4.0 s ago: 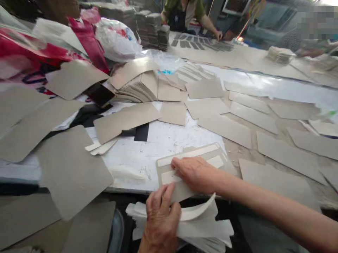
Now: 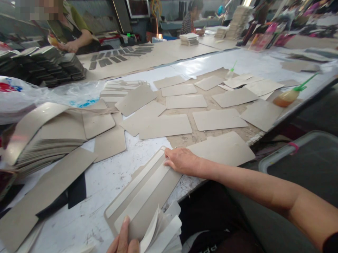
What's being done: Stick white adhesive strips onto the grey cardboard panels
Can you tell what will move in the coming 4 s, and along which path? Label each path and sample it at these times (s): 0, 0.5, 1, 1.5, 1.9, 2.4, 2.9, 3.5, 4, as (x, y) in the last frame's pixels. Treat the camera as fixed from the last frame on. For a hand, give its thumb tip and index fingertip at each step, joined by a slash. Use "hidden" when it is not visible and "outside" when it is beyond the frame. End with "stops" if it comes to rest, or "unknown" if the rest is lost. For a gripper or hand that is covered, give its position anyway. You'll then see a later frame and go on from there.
bundle of white strips: hidden hidden (156, 235) (152, 244) (153, 243) outside outside outside outside
grey cardboard panel with strips: (145, 195) (145, 195) (145, 195) (145, 194) (144, 194) (140, 198) (142, 195) (133, 213) (140, 215)
wide white adhesive strip: (145, 193) (142, 195) (144, 193) (144, 195) (143, 197) (137, 198) (138, 200) (128, 212) (136, 213)
right hand: (166, 164)/(167, 158) (153, 154)/(152, 147) (164, 151)/(165, 150) (166, 160)/(168, 157) (164, 163)/(167, 160) (160, 164)/(163, 158) (157, 165)/(161, 157) (159, 163)/(164, 155) (167, 163)/(171, 157)

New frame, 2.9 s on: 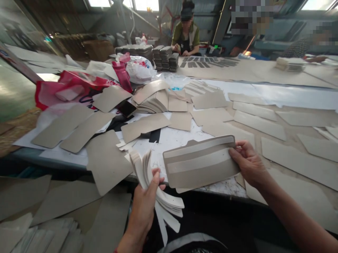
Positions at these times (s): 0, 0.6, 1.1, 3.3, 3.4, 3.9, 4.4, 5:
bundle of white strips: (153, 190) (161, 192) (164, 184) hidden (169, 181) (150, 168) (165, 177) (179, 181)
grey cardboard panel with strips: (202, 163) (201, 167) (209, 171) (204, 146) stops
wide white adhesive strip: (200, 164) (199, 163) (206, 167) (198, 160) (198, 160) hidden hidden hidden
grey cardboard panel: (301, 199) (301, 199) (301, 199) (265, 159) (240, 151) (191, 164) (205, 168) (195, 166)
left hand: (160, 172)/(158, 170) (172, 173)/(169, 165) (180, 176)/(172, 164) unknown
right hand: (231, 150)/(233, 148) (233, 150)/(234, 148) (241, 155)/(241, 153) (292, 185)/(279, 169) (262, 169)/(249, 155) (185, 179)/(179, 171) (197, 185)/(191, 182) (200, 196)/(204, 204)

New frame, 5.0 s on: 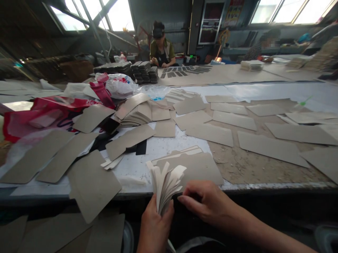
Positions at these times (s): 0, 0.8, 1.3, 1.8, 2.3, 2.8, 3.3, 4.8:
bundle of white strips: (165, 188) (178, 207) (186, 206) (175, 197) (165, 188) (164, 188) (164, 187) (165, 184)
narrow white adhesive strip: hidden (180, 187) (184, 182) (197, 162) (179, 158) (179, 157) (182, 159) (182, 158)
left hand: (174, 198)/(170, 191) (161, 215)/(171, 201) (180, 215)/(184, 208) unknown
right hand: (181, 198)/(186, 205) (185, 183)/(190, 184) (185, 175)/(186, 179) (183, 155)/(189, 161) (165, 161)/(167, 161) (165, 160)/(167, 160) (165, 160)/(168, 157) (175, 158)/(177, 161)

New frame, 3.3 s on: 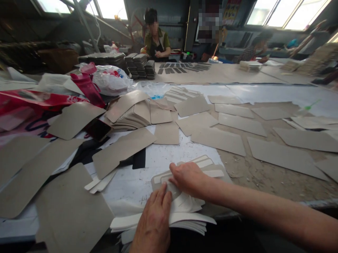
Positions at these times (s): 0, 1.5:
right hand: (173, 178)/(175, 173) (185, 175)/(186, 178)

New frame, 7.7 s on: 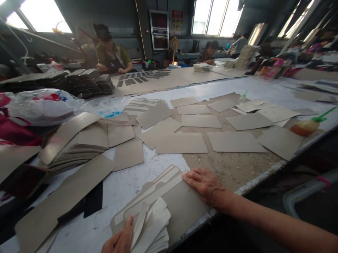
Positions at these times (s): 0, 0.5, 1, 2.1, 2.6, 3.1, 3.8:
bundle of white strips: hidden hidden (129, 224) outside outside outside outside
narrow white adhesive strip: (158, 193) (161, 193) (164, 189) (162, 191) stops
wide white adhesive strip: hidden hidden hidden outside (155, 235) (161, 218) (162, 216)
right hand: (195, 183)/(183, 178) (195, 182)/(185, 176) (195, 181)/(187, 176) outside (151, 236)/(157, 233) (145, 231)/(148, 226) (147, 226)/(148, 221)

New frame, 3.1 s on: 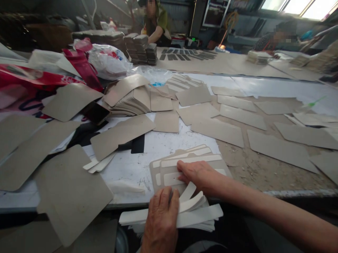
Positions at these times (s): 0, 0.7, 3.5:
left hand: (161, 218)/(177, 192) (165, 209)/(177, 192) unknown
right hand: (180, 178)/(181, 177) (180, 176)/(180, 174) (196, 168)/(190, 155)

